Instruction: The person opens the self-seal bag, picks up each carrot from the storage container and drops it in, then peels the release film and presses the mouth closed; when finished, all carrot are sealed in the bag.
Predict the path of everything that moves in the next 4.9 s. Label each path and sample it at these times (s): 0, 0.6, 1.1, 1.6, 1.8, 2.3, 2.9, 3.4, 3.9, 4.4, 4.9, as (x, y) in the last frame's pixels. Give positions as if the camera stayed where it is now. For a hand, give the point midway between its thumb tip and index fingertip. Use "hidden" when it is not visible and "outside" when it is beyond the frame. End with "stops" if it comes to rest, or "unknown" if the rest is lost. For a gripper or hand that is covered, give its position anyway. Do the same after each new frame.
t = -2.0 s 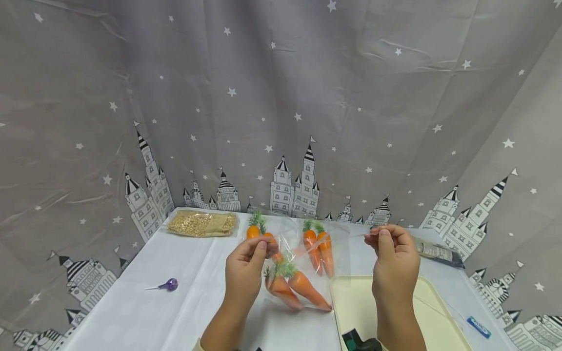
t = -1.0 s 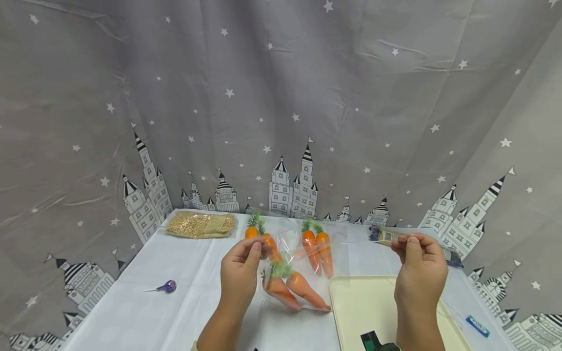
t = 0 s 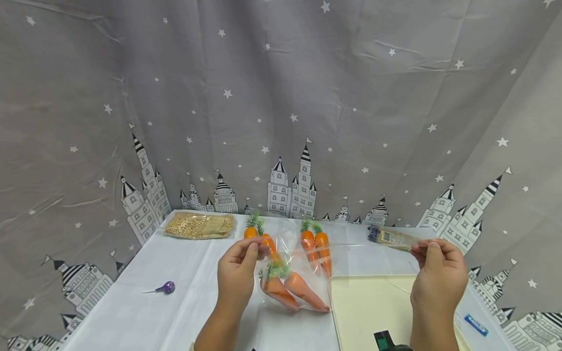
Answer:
thin clear release film strip: (369, 245) (374, 248) (378, 251) (380, 253) (382, 253) (387, 253) (417, 265) (438, 269) (456, 272) (450, 282) (442, 295)
right hand: (418, 239) (427, 243) (436, 246) (434, 249) (431, 248) (424, 246) (427, 245) (444, 250) (461, 248) (425, 246) (370, 247)

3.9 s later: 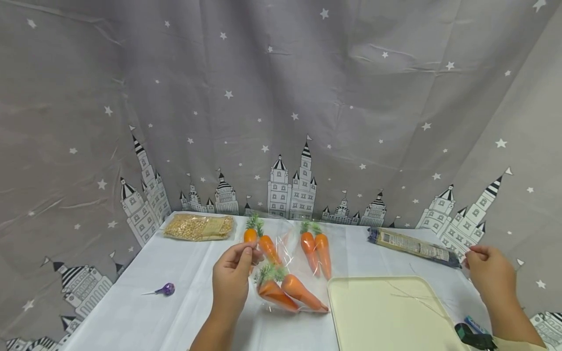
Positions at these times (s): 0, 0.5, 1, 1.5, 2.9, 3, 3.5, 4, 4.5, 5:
thin clear release film strip: (456, 273) (450, 283) (442, 295) stops
right hand: (461, 249) (425, 246) (370, 248) (337, 250) (324, 252) (324, 252) (321, 250) (322, 248) (326, 249) (330, 249)

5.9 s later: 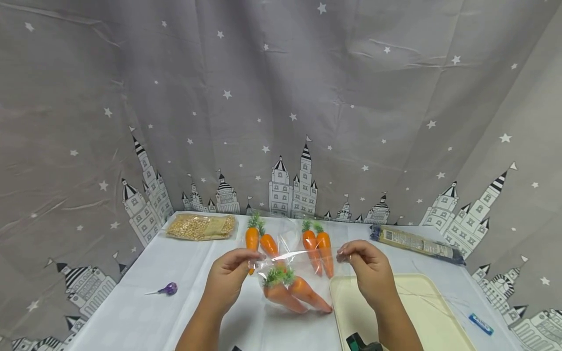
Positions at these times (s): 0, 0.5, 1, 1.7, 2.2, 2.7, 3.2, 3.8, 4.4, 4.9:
left hand: (247, 257) (248, 259) (252, 255) (252, 248) (260, 257) (262, 258) (268, 263) (266, 265) (259, 266) (255, 266)
right hand: (336, 252) (340, 254) (331, 253) (335, 248) (330, 251) (293, 254) (268, 271) (282, 278) (304, 279) (311, 274)

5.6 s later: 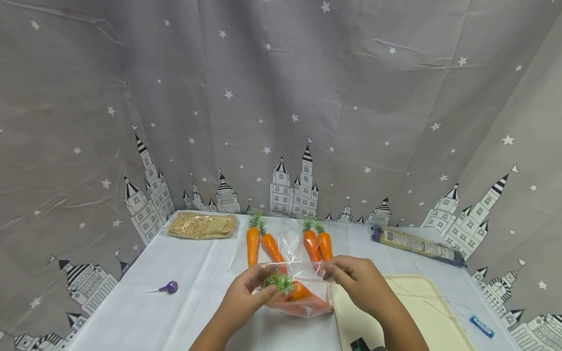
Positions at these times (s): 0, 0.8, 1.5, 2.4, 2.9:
clear self-seal bag with two carrots: (297, 292) (292, 288) (287, 289) (270, 290) hidden
left hand: (269, 275) (272, 290) (265, 283) (246, 282) unknown
right hand: (313, 270) (302, 294) (290, 300) (270, 301) unknown

